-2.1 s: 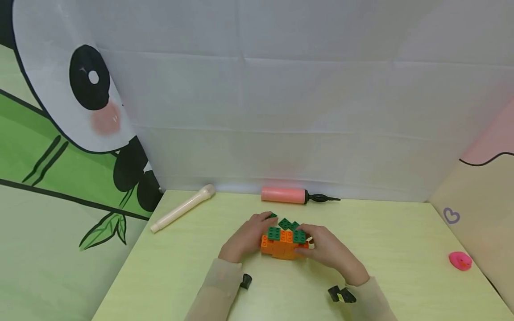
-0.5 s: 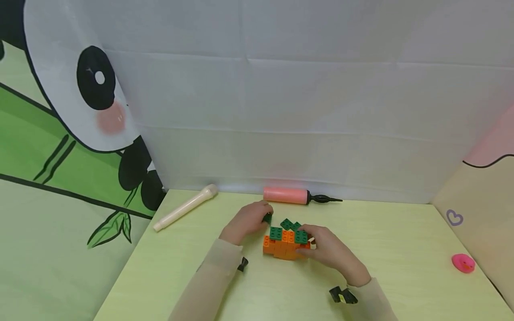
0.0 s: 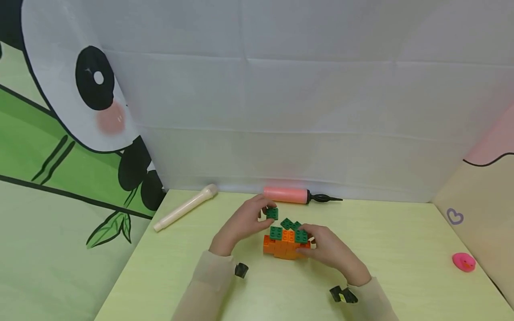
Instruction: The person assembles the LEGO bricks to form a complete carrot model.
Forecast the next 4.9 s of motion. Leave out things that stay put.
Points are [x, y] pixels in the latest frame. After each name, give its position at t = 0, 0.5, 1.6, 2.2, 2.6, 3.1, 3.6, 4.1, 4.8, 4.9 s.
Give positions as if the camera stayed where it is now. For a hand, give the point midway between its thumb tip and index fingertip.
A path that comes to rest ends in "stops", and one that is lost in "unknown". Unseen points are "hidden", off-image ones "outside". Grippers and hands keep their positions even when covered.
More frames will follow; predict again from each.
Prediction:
small green LEGO brick: [272, 213] [286, 229] [290, 229] [291, 230] [291, 229] [291, 230] stops
small green LEGO brick: [297, 226] [297, 226] [297, 226] [297, 226] [297, 226] [297, 226] [297, 226] [300, 224] [308, 219] [310, 219]
left hand: [268, 216] [282, 230] [287, 231] stops
right hand: [288, 241] [288, 242] [289, 240] [289, 240] [290, 240] [304, 227] [296, 223] [293, 225] [299, 220] [300, 220]

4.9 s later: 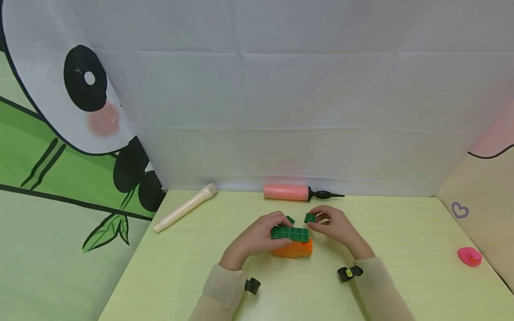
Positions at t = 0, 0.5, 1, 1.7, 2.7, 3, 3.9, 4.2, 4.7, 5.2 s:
small green LEGO brick: [310, 218] [313, 223] [310, 229] [311, 230] [312, 224] [312, 225] [311, 225] [309, 230] [306, 237] [306, 237]
left hand: [285, 235] [285, 235] [285, 233] [286, 233] [288, 229] [287, 229] [283, 220] [276, 212] [280, 220] [282, 225]
right hand: [301, 219] [303, 225] [301, 232] [300, 233] [299, 227] [293, 229] [292, 232] [290, 236] [287, 242] [287, 242]

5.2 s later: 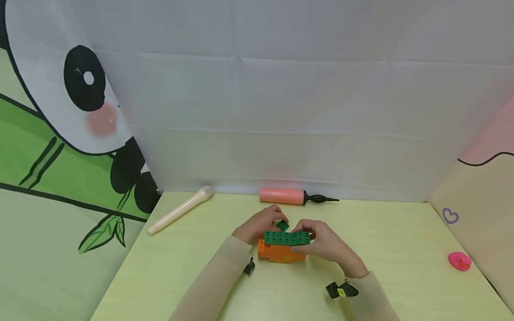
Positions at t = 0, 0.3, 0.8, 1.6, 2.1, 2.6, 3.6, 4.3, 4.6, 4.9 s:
orange LEGO carrot model: [282, 249] [283, 248] [283, 249] [288, 243] [290, 241] [292, 237] stops
small green LEGO brick: [284, 238] [283, 238] [284, 238] [289, 233] [292, 230] [293, 225] stops
small green LEGO brick: [303, 238] [303, 238] [304, 238] [309, 233] [311, 231] [312, 227] stops
small green LEGO brick: [283, 226] [282, 225] [276, 220] [271, 217] [274, 221] [277, 222] stops
left hand: [277, 226] [276, 226] [271, 220] [267, 217] [270, 220] [272, 223] [276, 221] [277, 222] [276, 223] [272, 227]
right hand: [283, 243] [284, 243] [285, 242] [290, 237] [291, 235] [293, 230] [294, 228] [294, 228] [295, 229] [299, 233]

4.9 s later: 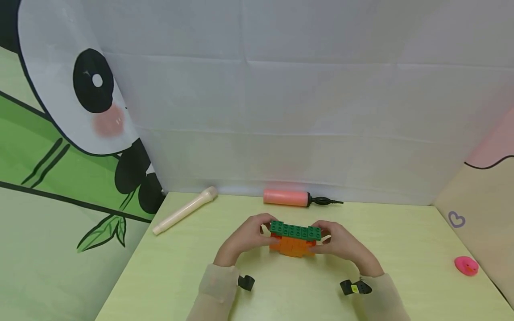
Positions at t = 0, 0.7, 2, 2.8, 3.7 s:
small green LEGO brick: [296, 232] [296, 231] [293, 216] [291, 220] [289, 223]
small green LEGO brick: [315, 234] [315, 232] [309, 215] [306, 222] [305, 224]
small green LEGO brick: [277, 226] [277, 226] [277, 212] [275, 219] [275, 222]
left hand: [273, 234] [265, 238] [267, 233] [263, 238] [265, 239]

